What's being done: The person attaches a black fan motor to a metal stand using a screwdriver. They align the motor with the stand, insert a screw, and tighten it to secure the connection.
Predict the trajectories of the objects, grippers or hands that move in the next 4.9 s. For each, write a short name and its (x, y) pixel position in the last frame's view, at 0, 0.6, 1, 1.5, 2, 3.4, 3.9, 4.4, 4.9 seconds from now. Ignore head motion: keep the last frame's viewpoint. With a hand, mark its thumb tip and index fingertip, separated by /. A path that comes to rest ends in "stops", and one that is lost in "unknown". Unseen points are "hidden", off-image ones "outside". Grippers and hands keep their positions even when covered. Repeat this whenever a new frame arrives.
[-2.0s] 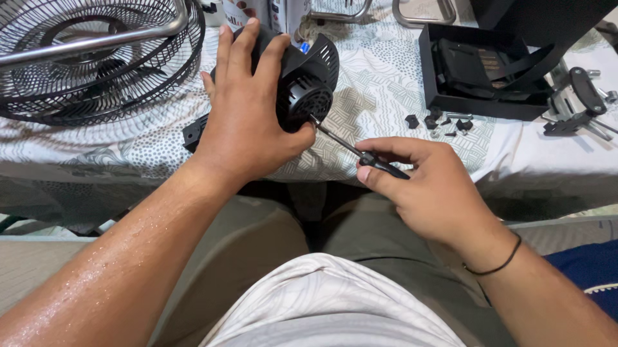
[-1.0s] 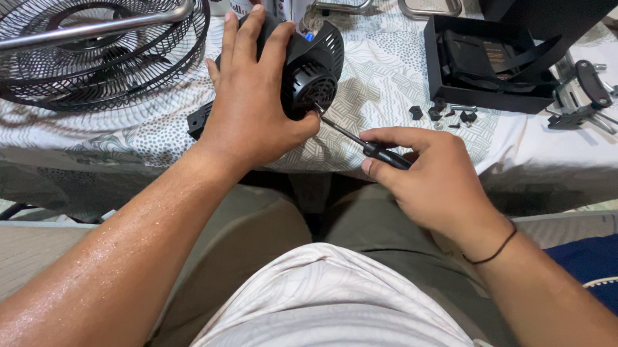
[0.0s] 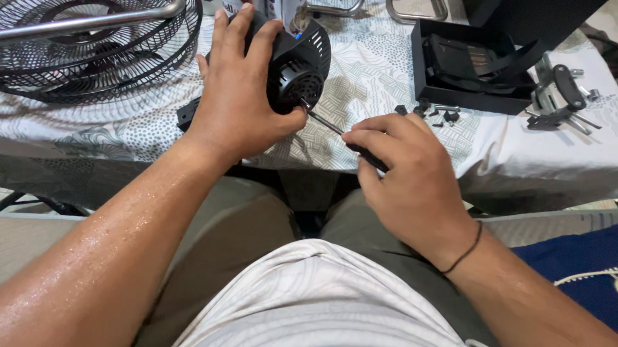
right hand: (363, 160)/(348, 141) (366, 157)/(353, 132) (356, 156)/(355, 133) (354, 160)/(361, 152) (344, 151)/(354, 145) (348, 151)/(352, 152) (356, 148)/(364, 147) (340, 140)/(349, 139) (351, 151)/(365, 150)

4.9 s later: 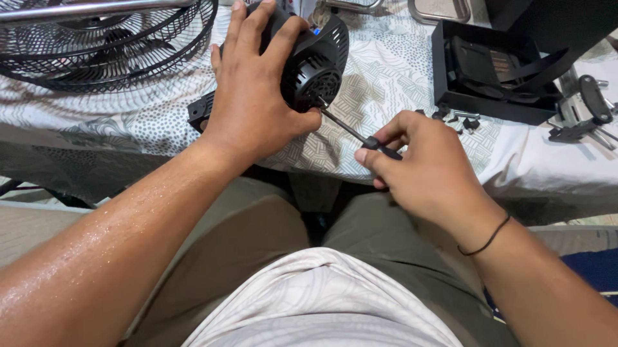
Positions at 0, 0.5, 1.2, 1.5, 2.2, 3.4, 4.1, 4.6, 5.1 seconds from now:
black-handled screwdriver: (370, 144) (368, 143) (364, 148) (362, 146) (363, 146) (367, 137) (360, 146) (362, 146) (357, 140)
right hand: (369, 156)/(382, 155) (364, 150)/(371, 151) (363, 126)/(353, 166) (358, 155)/(366, 158) (360, 127)/(354, 155) (365, 147)/(375, 149) (358, 125)/(351, 159) (359, 125)/(354, 156) (355, 132)/(342, 149)

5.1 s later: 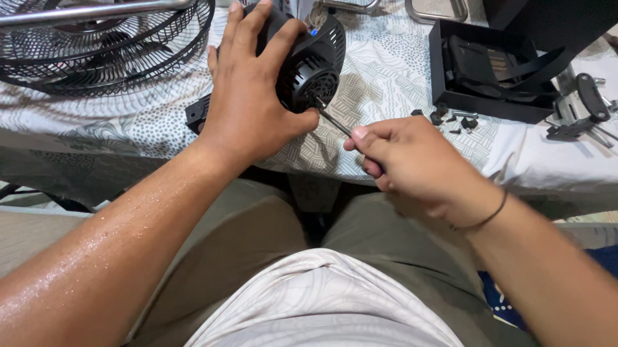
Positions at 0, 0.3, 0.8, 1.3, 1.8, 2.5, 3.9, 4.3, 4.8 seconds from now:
black fan motor: (295, 63) (297, 63) (303, 62) (297, 65) (315, 29) (295, 26) (296, 40) (305, 36) (339, 53)
black-handled screwdriver: (357, 141) (359, 136) (416, 113) (404, 66) (407, 75) stops
left hand: (309, 113)/(300, 24) (308, 114)/(302, 28) (311, 104)/(284, 10) (310, 109)/(269, 6) outside outside (195, 11)/(288, 21) (201, 8)/outside (273, 27)/(292, 60)
right hand: (355, 133)/(342, 150) (348, 133)/(337, 139) (405, 136)/(395, 102) (384, 74)/(410, 37) (388, 70)/(360, 68) (298, 188)/(297, 125) (334, 152)/(330, 146) (335, 113)/(338, 150) (362, 116)/(370, 148)

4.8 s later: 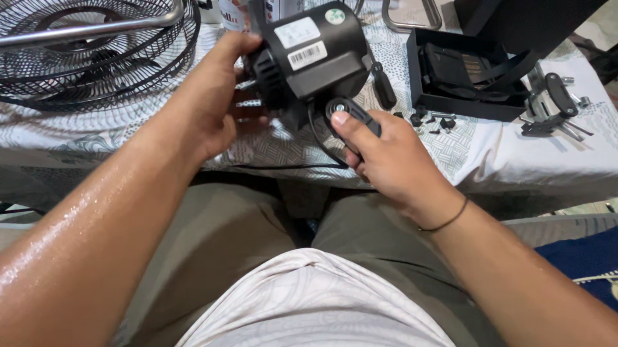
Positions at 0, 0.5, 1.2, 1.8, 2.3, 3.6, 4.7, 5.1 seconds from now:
black fan motor: (311, 58) (323, 59) (322, 59) (322, 60) (322, 60) (322, 60) (334, 61) (331, 53)
bent metal tube stand: (87, 31) (87, 31) (87, 31) (127, 29) hidden (477, 61) (359, 263) (375, 244)
left hand: (251, 38)/(272, 67) (310, 103)/(275, 38) (305, 108)/(264, 37) (107, 29)/(88, 23) outside (246, 128)/(297, 194) (326, 118)/(310, 139) (321, 94)/(321, 117)
right hand: (338, 115)/(348, 146) (335, 101)/(330, 134) (349, 139)/(344, 150) (365, 135)/(353, 141) (380, 133)/(364, 138) (413, 124)/(402, 117) (368, 173)/(361, 175) (368, 163)/(360, 173)

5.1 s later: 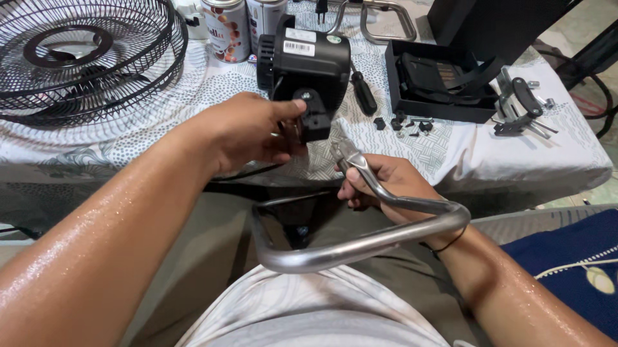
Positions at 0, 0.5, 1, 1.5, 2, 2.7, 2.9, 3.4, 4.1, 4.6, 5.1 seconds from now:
black fan motor: (307, 67) (304, 66) (303, 65) (297, 66) (308, 68) (309, 61) (308, 59) (305, 57) (303, 57) (310, 55) (309, 61)
bent metal tube stand: (357, 248) (344, 215) (311, 268) (308, 274) (278, 150) (273, 62) (264, 54) (272, 63) (272, 63) (284, 68) (279, 79)
left hand: (300, 106)/(302, 128) (297, 105)/(300, 125) (292, 114)/(293, 135) (290, 117)/(289, 137) (293, 108)/(291, 134) (299, 104)/(297, 122) (303, 102)/(299, 121) (303, 101)/(303, 120) (307, 111)/(307, 126) (311, 114)/(310, 132) (305, 30)/(256, 31)
right hand: (348, 170)/(342, 180) (342, 162)/(332, 172) (333, 177)/(328, 185) (331, 179)/(326, 185) (334, 160)/(318, 165) (328, 142)/(329, 164) (325, 141)/(328, 161) (323, 139)/(324, 153) (337, 141)/(325, 149) (333, 109)/(325, 132) (321, 116)/(313, 131)

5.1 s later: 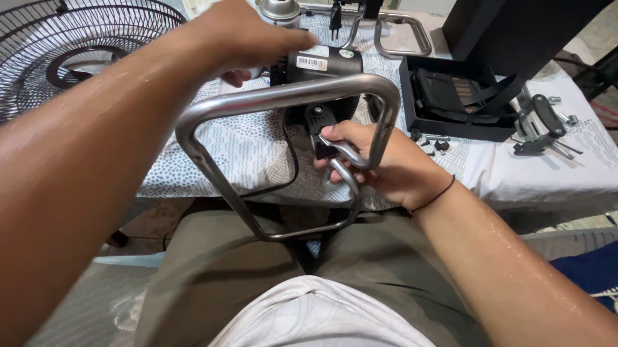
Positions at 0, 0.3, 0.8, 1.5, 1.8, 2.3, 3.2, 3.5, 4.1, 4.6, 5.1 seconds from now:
black fan motor: (319, 75) (318, 81) (313, 71) (323, 40) (309, 63) (305, 80) (267, 85) (269, 83) (282, 54) (292, 62) (301, 68)
bent metal tube stand: (288, 95) (269, 90) (253, 189) (299, 220) (298, 240) (295, 236) (285, 221) (277, 216) (406, 202) (420, 199) (382, 166)
left hand: (315, 42)/(267, 42) (365, 83)/(318, 60) (339, 69)/(302, 41) (302, 49)/(330, 18) (288, 63)/(304, 63) (299, 72)/(288, 83) (265, 150)/(240, 171) (255, 150)/(226, 174) (266, 142)/(282, 170) (282, 143)/(292, 176) (249, 119)/(264, 147)
right hand: (331, 129)/(323, 143) (330, 127)/(319, 136) (302, 130)/(306, 150) (320, 136)/(318, 159) (307, 147)/(310, 164) (309, 157)/(310, 170) (334, 78)/(313, 127) (306, 47)/(287, 103) (327, 25)/(305, 26) (331, 27)/(346, 26) (342, 47)/(361, 47)

